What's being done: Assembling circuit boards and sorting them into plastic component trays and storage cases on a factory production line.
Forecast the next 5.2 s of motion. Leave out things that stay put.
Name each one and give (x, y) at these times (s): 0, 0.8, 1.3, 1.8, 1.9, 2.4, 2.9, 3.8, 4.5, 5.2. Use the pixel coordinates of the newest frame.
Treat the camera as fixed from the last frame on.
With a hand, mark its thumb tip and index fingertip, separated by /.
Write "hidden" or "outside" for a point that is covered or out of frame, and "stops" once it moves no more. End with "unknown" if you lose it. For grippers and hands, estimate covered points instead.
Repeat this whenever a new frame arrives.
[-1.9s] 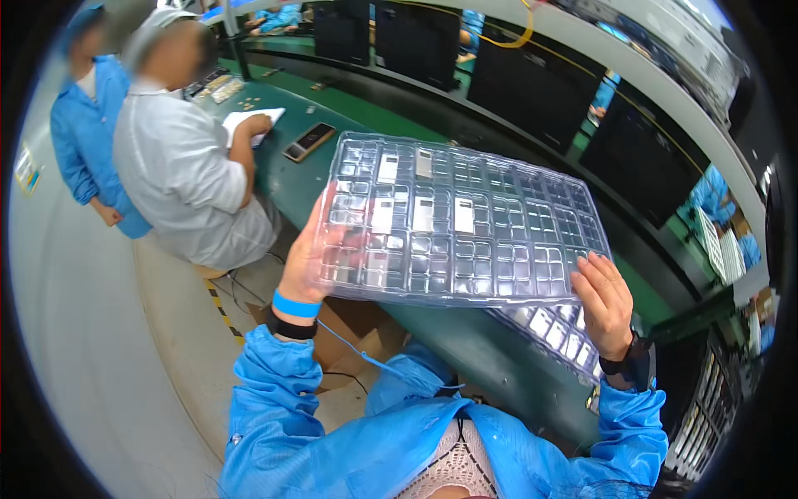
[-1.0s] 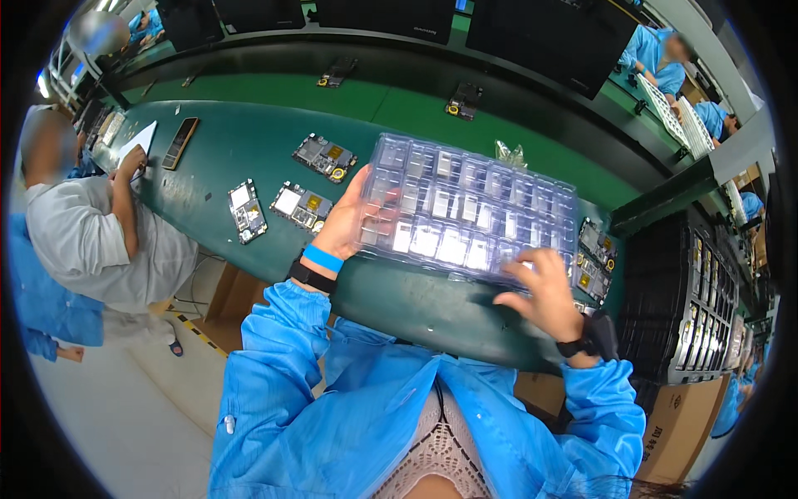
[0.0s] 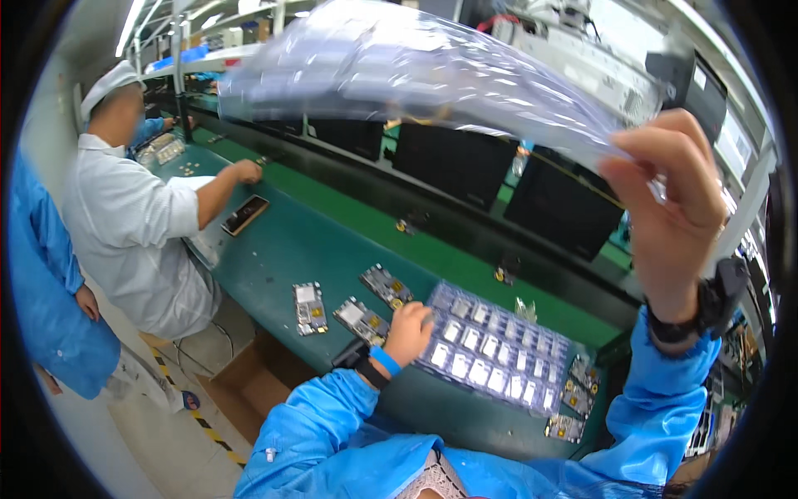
clear plastic compartment tray: (430, 75) (339, 31) hidden hidden hidden hidden hidden hidden hidden hidden
circuit board with yellow ring: (505, 272) (505, 272) (505, 272) (515, 270) (522, 270) (514, 315) (478, 328) (473, 357) (506, 396) (505, 398)
small metal shield cover: hidden hidden hidden hidden hidden hidden hidden (533, 333) (520, 384) (517, 385)
left hand: (431, 323)/(429, 312) (299, 345)/(298, 339) (390, 380)/(391, 368) (415, 393)/(419, 387) (419, 390)/(421, 384) (489, 356)/(495, 338) (451, 328)/(459, 320) (464, 356)/(461, 334) (503, 394)/(508, 368) (504, 395)/(510, 369)
right hand: (612, 163)/(620, 146) (348, 28)/(353, 23) (450, 228)/(450, 222) (510, 278)/(525, 282) (519, 274)/(524, 280) (523, 334)/(521, 326) (543, 381)/(546, 379) (531, 343)/(533, 338) (530, 385)/(531, 382) (526, 385)/(527, 383)

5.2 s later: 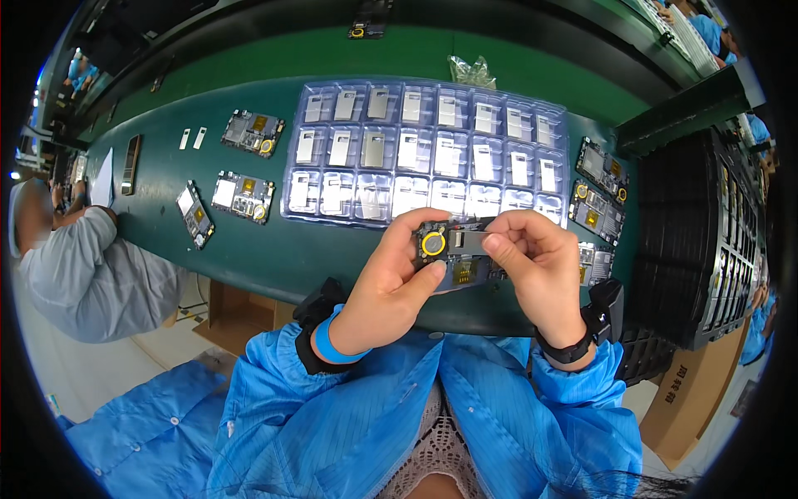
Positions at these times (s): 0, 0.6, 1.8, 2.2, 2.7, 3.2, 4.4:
circuit board with yellow ring: (466, 253) (466, 250) (473, 251) (475, 253) (478, 253) (479, 252) (498, 250)
small metal shield cover: (469, 241) (464, 244) (476, 242) (478, 244) (478, 245) (480, 243) (485, 249)
left hand: (442, 270)/(446, 213) (452, 252)/(443, 218) (454, 262)/(451, 216) (456, 263)/(452, 218) (457, 262)/(453, 217) (459, 263)/(456, 218) (468, 250)/(457, 220)
right hand: (487, 239)/(489, 234) (486, 241)/(495, 233) (493, 238)/(495, 230) (495, 238)/(497, 234) (497, 239)/(499, 234) (498, 238)/(498, 235) (495, 250)/(515, 223)

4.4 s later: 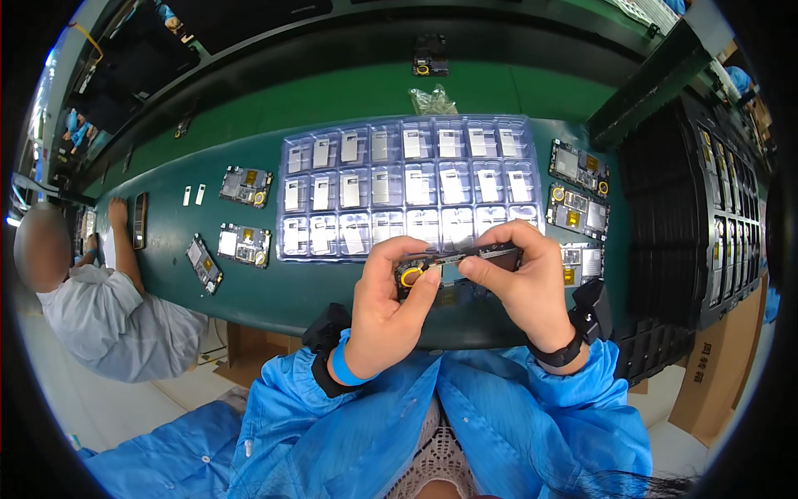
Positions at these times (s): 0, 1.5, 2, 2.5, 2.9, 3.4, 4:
circuit board with yellow ring: (456, 268) (751, 216) (731, 178) hidden hidden hidden hidden
circuit board with yellow ring: (430, 55) (430, 55) (430, 55) (430, 55) (498, 67) (471, 55) (273, 195)
left hand: (436, 271)/(421, 246) (378, 220)/(366, 194) (381, 221)/(373, 201) (393, 231)/(389, 213) (407, 245)/(400, 223) (387, 236)/(383, 212) (219, 262)/(219, 231)
right hand: (463, 268)/(481, 240) (756, 233)/(760, 226) (739, 188)/(739, 186) (754, 127)/(749, 136) (484, 61)/(507, 56) (461, 51)/(474, 60) (410, 193)/(421, 186)

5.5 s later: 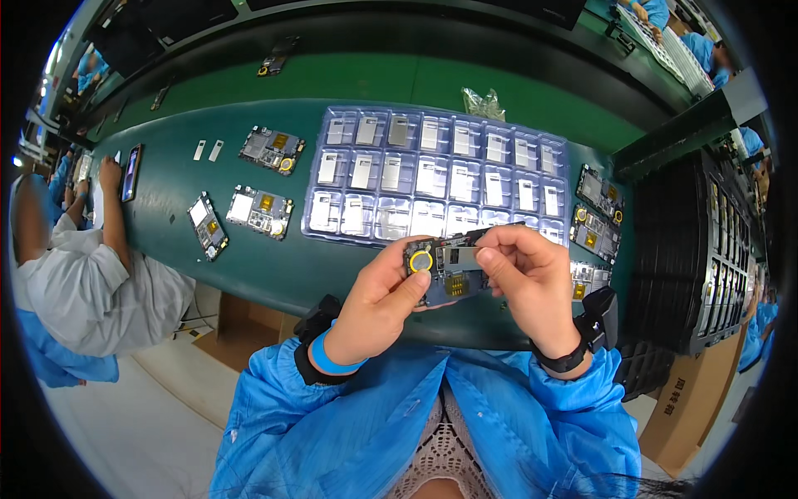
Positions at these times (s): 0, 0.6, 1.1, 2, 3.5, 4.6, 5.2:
circuit board with yellow ring: (456, 267) (465, 269) (466, 270) (473, 268) (744, 300) hidden hidden
circuit board with yellow ring: (278, 56) (278, 56) (278, 56) (278, 56) (278, 56) (278, 56) (377, 57)
left hand: (427, 274)/(440, 242) (439, 275)/(448, 243) (442, 276)/(450, 242) (450, 271)/(442, 263) (435, 211)/(425, 192) (390, 215)/(383, 201) (386, 237)/(385, 223)
right hand: (482, 255)/(479, 248) (483, 255)/(482, 250) (483, 259)/(484, 252) (490, 250)/(513, 234) (748, 314)/(751, 309) unknown

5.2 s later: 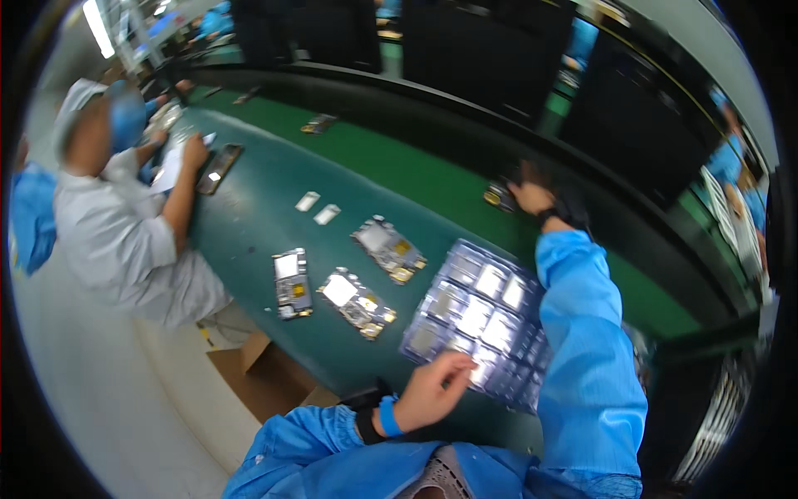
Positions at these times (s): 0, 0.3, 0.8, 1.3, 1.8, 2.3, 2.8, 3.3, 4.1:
circuit board with yellow ring: (505, 190) (523, 210) (478, 341) (349, 304) (443, 367) (514, 421) (526, 425) stops
left hand: (468, 375)/(470, 361) (478, 378)/(481, 364) (440, 357)/(454, 327) (303, 353)/(313, 324) (411, 382)/(424, 358) (500, 429)/(512, 402) (512, 433)/(524, 406) (512, 435)/(525, 410) (524, 435)/(522, 417)
right hand: (506, 186)/(521, 161) (527, 194)/(536, 183) (531, 336)/(525, 339) (515, 286)/(530, 285) (548, 305)/(552, 308) (546, 428)/(548, 422) (550, 425)/(554, 418) (547, 426)/(548, 420) (544, 429)/(555, 424)

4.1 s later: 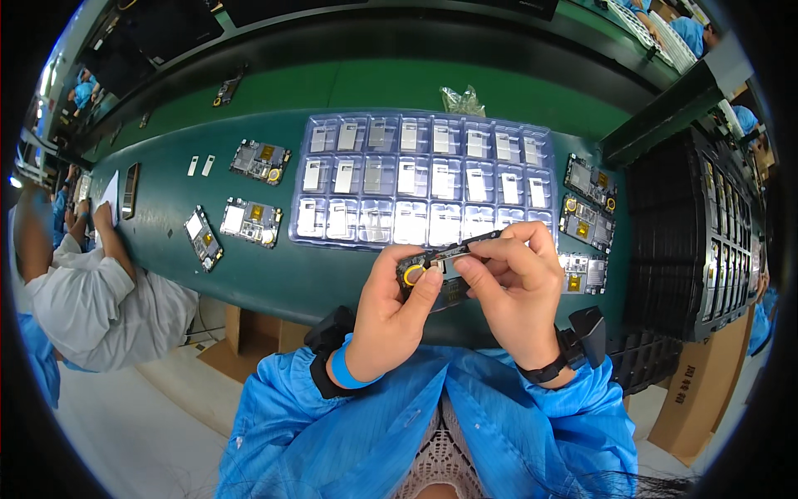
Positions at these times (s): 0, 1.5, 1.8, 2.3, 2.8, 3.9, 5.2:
circuit board with yellow ring: (454, 267) (478, 281) (523, 284) (755, 288) (738, 276) hidden hidden
circuit board with yellow ring: (228, 89) (228, 89) (228, 89) (228, 89) (228, 89) (228, 89) (376, 212)
small metal shield cover: (450, 264) (472, 270) (521, 276) hidden hidden hidden hidden
left hand: (436, 275)/(429, 256) (455, 270)/(450, 257) (500, 273)/(498, 252) (453, 227)/(448, 211) (425, 221)/(418, 212) (335, 243)/(323, 223) (284, 237)/(284, 202)
right hand: (464, 261)/(475, 252) (487, 278)/(497, 256) (547, 283)/(553, 264) (759, 299)/(763, 298) (743, 286)/(746, 282) (421, 16)/(432, 18) (324, 173)/(335, 173)

